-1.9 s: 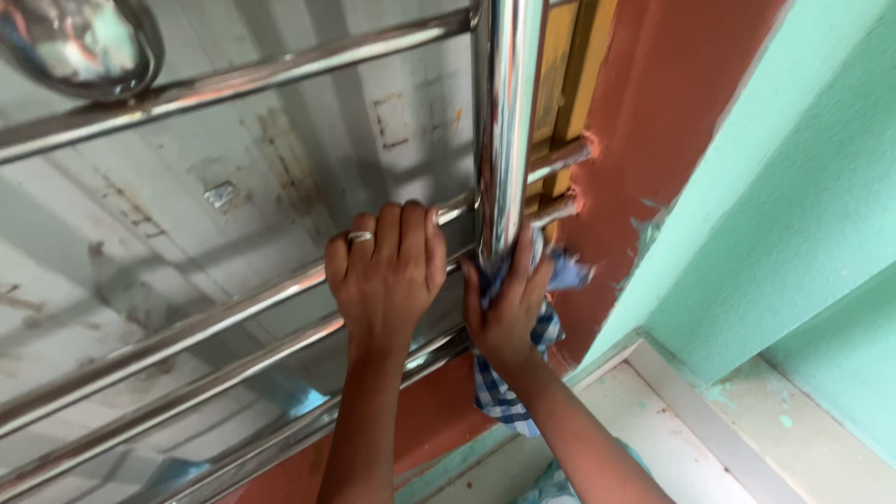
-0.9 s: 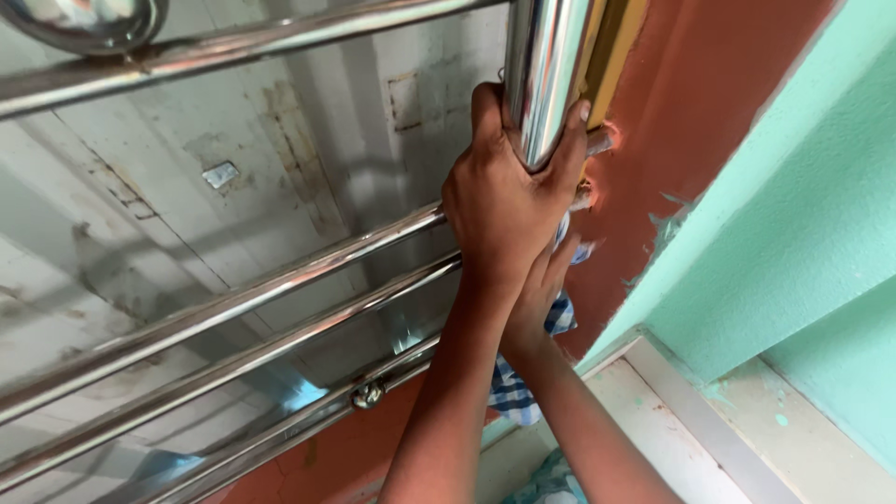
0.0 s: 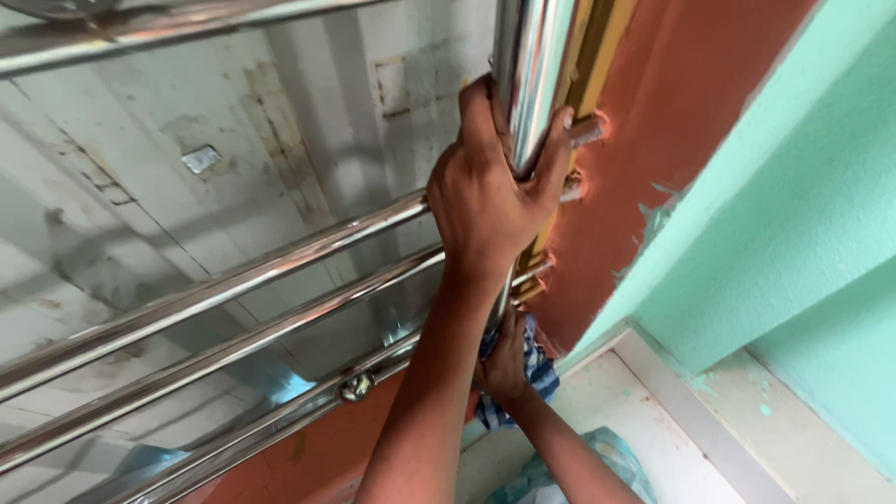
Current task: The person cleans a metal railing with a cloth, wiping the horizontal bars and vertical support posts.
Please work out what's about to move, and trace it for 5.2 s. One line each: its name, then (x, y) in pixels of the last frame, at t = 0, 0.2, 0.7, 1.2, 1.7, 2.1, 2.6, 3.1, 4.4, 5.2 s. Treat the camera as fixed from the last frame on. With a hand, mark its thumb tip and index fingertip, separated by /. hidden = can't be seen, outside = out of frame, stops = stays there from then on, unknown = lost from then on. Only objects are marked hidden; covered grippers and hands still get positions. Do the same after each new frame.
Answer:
blue checkered cloth: (525, 371) (514, 359) (534, 375) (538, 357) (541, 376) (560, 358) (541, 380) (546, 341) (543, 366) (538, 377)
left hand: (566, 112)/(499, 79) (559, 129)/(482, 77) (537, 192)/(504, 128) (541, 208)/(505, 137) (533, 192)/(500, 156) (542, 194)/(505, 157) (523, 209)/(514, 172) (521, 221)/(507, 181) stops
right hand: (465, 341)/(510, 301) (469, 294)/(502, 265) (464, 357)/(483, 322) (536, 351)/(580, 316) (507, 324)/(514, 297) (500, 322)/(516, 288) (510, 325)/(510, 288) (550, 319)/(549, 260) (536, 302)/(535, 261) (511, 310)/(505, 284)

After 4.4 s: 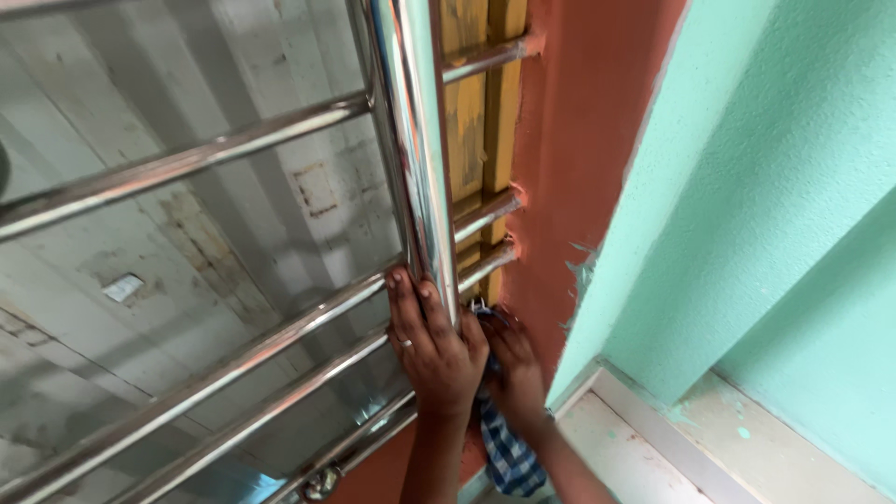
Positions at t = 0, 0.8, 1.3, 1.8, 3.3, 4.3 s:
blue checkered cloth: (501, 427) (502, 438) (505, 429) (498, 417) (482, 399) (490, 371)
left hand: (452, 308)/(422, 284) (454, 304)/(424, 281) (451, 301)/(425, 278) (453, 308)/(424, 285) (443, 236)/(397, 190) (455, 249)/(377, 207)
right hand: (490, 365)/(483, 326) (471, 374)/(462, 349) (465, 367)/(470, 334) (505, 368)/(486, 325) (477, 353)/(459, 315) (518, 318)/(499, 270)

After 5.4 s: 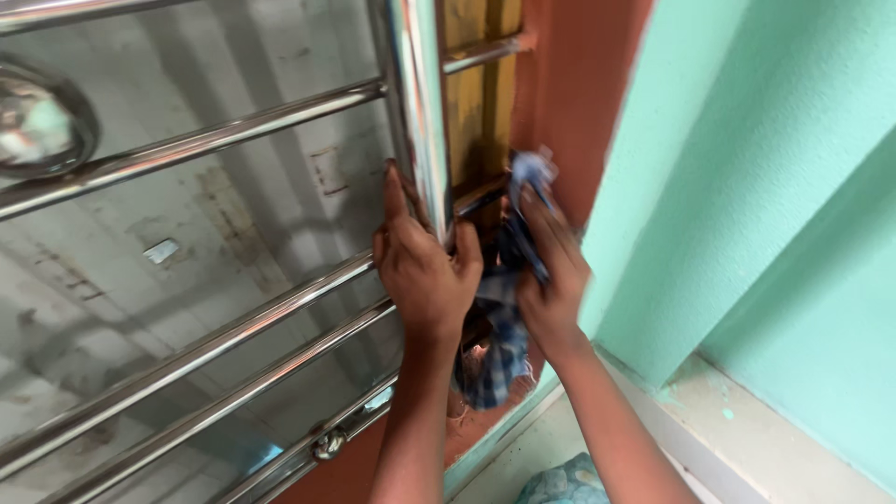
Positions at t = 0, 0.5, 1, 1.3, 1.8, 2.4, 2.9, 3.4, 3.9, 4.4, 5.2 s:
blue checkered cloth: (500, 301) (490, 298) (488, 297) (486, 295) (487, 301) (530, 274) (525, 215) (522, 237) (517, 239) (501, 240) (551, 151)
left hand: (457, 224)/(388, 180) (460, 231)/(390, 181) (462, 231)/(391, 181) (463, 231)/(389, 181) (461, 232)/(387, 183) (462, 213)/(401, 161) (460, 8)/outside (464, 39)/outside (461, 42)/outside (460, 49)/outside (474, 48)/outside
right hand: (541, 266)/(528, 203) (455, 266)/(459, 228) (482, 241)/(489, 204) (488, 241)/(494, 202) (490, 253)/(473, 220) (565, 173)/(551, 98) (537, 93)/outside (488, 155)/(463, 60) (539, 117)/(521, 15) (487, 151)/(452, 78) outside

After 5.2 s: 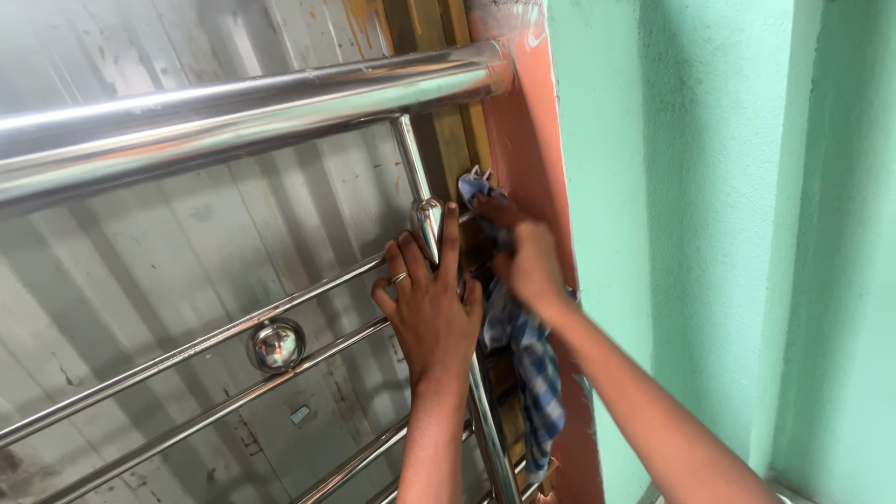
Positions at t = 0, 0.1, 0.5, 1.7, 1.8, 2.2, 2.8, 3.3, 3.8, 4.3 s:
blue checkered cloth: (521, 325) (515, 333) (513, 330) (457, 217) (475, 203) (476, 227) (463, 192) (481, 125) (321, 222) (213, 332)
left hand: (472, 284)/(448, 210) (473, 285)/(447, 208) (473, 281)/(448, 205) (444, 240)/(436, 204) (444, 255)/(436, 207) (383, 115)/(391, 54) (343, 6)/outside outside/(71, 52) outside outside
right hand: (502, 248)/(478, 202) (480, 275)/(454, 227) (488, 262)/(468, 224) (458, 63)/(458, 51) (464, 53)/(460, 55) (480, 39)/(470, 57) (470, 31)/(452, 31) outside (341, 4)/outside (46, 169)/(25, 105)

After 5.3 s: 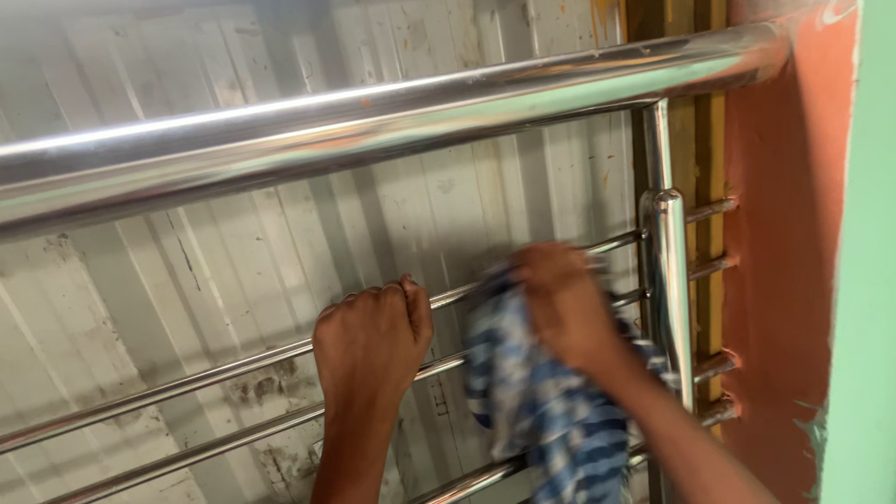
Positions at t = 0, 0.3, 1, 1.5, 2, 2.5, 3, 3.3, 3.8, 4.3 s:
blue checkered cloth: (553, 385) (586, 388) (579, 392) (573, 393) (625, 380) (510, 437) (565, 405) (555, 419) (549, 418) (576, 420)
right hand: (536, 287)/(517, 268) (522, 282)/(516, 260) (504, 272)/(522, 298) (492, 272)/(501, 288) (573, 245)/(572, 248) (461, 345)/(524, 295) (483, 347)/(487, 317) (475, 327)/(521, 297) (474, 303)/(513, 293) (517, 325)/(524, 298)

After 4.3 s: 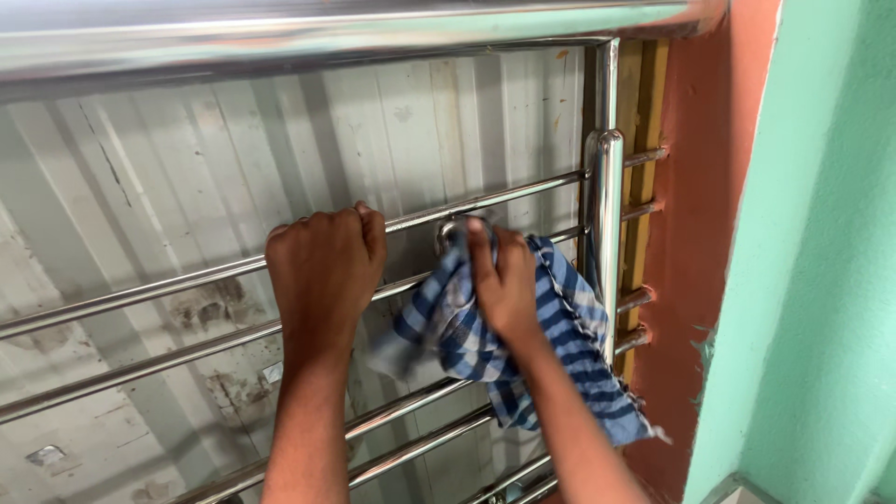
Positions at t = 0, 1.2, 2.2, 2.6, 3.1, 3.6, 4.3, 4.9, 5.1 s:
blue checkered cloth: (515, 333) (535, 333) (519, 342) (460, 358) (426, 358) (350, 425) (352, 395) (447, 322) (364, 347)
left hand: (361, 201)/(350, 255) (366, 207)/(354, 265) (361, 208)/(347, 262) (219, 265)/(175, 312) (193, 279)/(187, 283) (183, 289)/(175, 287) (184, 287)/(179, 284) (171, 283)/(171, 281) (162, 284)/(160, 279)
right hand: (467, 246)/(475, 221) (486, 254)/(507, 249) (485, 267)/(483, 252) (393, 310)/(450, 265) (384, 305)/(390, 272) (275, 346)/(294, 319) (279, 298)/(270, 252) (370, 215)/(383, 218) (252, 277)/(268, 277)

